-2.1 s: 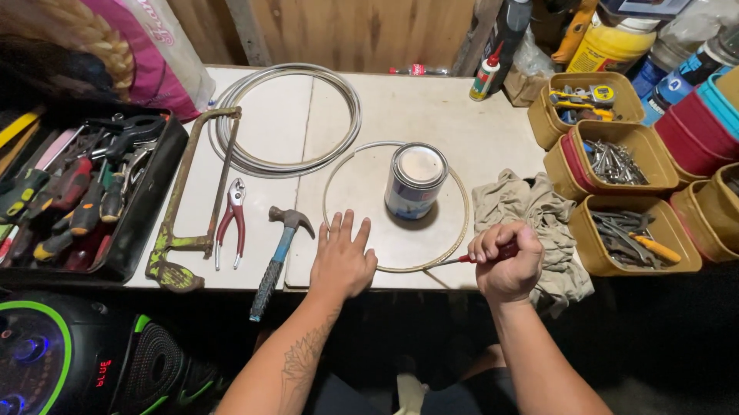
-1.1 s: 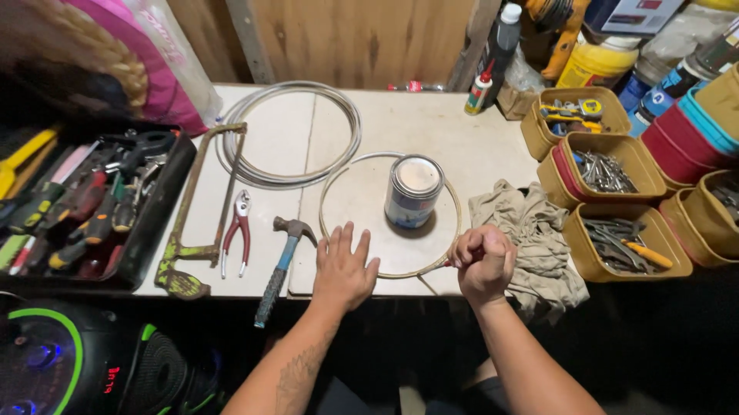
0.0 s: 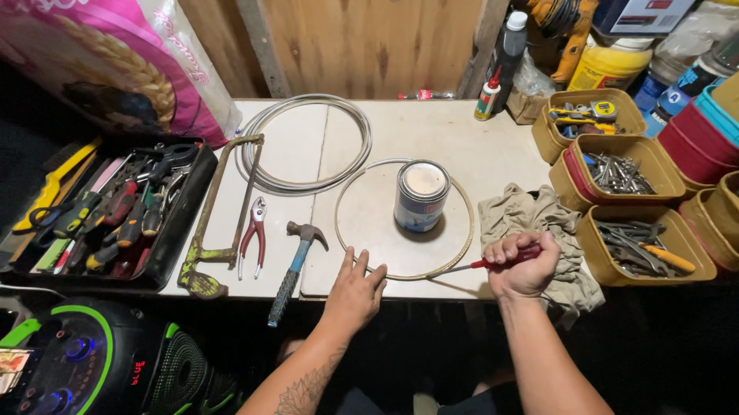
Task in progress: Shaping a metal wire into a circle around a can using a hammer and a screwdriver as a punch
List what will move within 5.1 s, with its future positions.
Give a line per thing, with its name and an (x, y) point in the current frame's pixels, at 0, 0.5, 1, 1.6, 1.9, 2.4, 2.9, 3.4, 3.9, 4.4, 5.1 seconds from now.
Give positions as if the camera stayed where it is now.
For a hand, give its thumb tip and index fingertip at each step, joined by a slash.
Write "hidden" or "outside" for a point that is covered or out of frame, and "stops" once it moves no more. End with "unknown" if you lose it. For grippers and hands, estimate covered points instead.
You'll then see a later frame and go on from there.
blue-handled claw hammer: (294, 267) (294, 267) (294, 267) (294, 267) (296, 264) (298, 249) (430, 234) (407, 247) (298, 264) stops
red-handled screwdriver: (485, 263) (481, 263) (480, 263) (464, 263) (464, 261) (448, 245) (441, 239) (435, 236) (440, 253) (435, 253) (425, 247)
left hand: (386, 282)/(386, 268) (385, 283)/(385, 269) (385, 284)/(385, 269) (387, 288)/(387, 268) (313, 283)/(287, 250) (307, 266)/(295, 245) (414, 276)/(416, 223) (399, 285)/(401, 238) (298, 287)/(300, 256) (387, 254)/(378, 232) (380, 255)/(376, 231)
right hand: (547, 232)/(521, 243) (543, 232)/(516, 243) (542, 232)/(516, 245) (499, 234)/(481, 249) (481, 232)/(472, 246) (428, 227)/(428, 242) (421, 226)/(429, 240) (416, 232)/(425, 233) (447, 231)/(436, 231) (452, 224)/(429, 245) (433, 223)/(424, 252)

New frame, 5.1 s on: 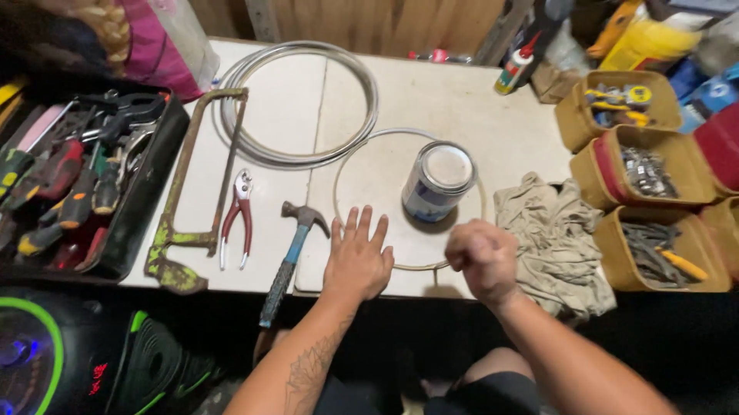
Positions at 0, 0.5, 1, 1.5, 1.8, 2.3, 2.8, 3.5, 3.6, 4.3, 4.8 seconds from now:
blue-handled claw hammer: (289, 256) (289, 256) (289, 256) (289, 256) (289, 256) (289, 256) (276, 253) (620, 334) (591, 325) (290, 255) (286, 256)
red-handled screwdriver: (460, 257) (494, 267) (484, 265) (490, 265) (488, 268) (478, 258) (488, 245) (470, 236) (468, 235) (477, 258) (468, 255)
left hand: (391, 250)/(385, 219) (391, 250)/(384, 221) (390, 251)/(384, 220) (390, 251)/(384, 220) (388, 252)/(385, 221) (394, 248)/(383, 222) (273, 268)/(267, 258) (504, 322)/(537, 253) (490, 319)/(508, 261) (305, 246)/(306, 229) (393, 250)/(383, 219)
right hand: (475, 230)/(456, 260) (569, 244)/(535, 255) (554, 238)/(524, 251) (566, 244)/(531, 254) (559, 253)/(527, 259) (502, 234)/(481, 251) (470, 223)/(471, 239) (451, 222)/(456, 234) (450, 218)/(456, 234) (496, 231)/(471, 229) (486, 217)/(459, 246)

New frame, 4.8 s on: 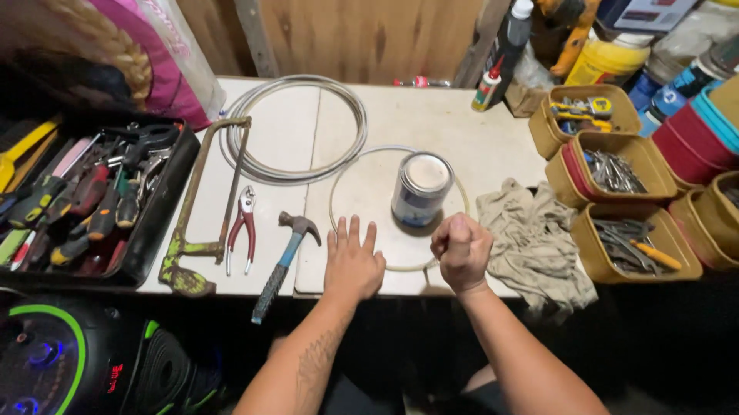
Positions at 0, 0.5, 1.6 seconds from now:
red-handled screwdriver: (443, 249) (417, 250) (467, 257)
right hand: (457, 214)/(436, 242) (394, 247)/(404, 264) (523, 231)/(499, 242)

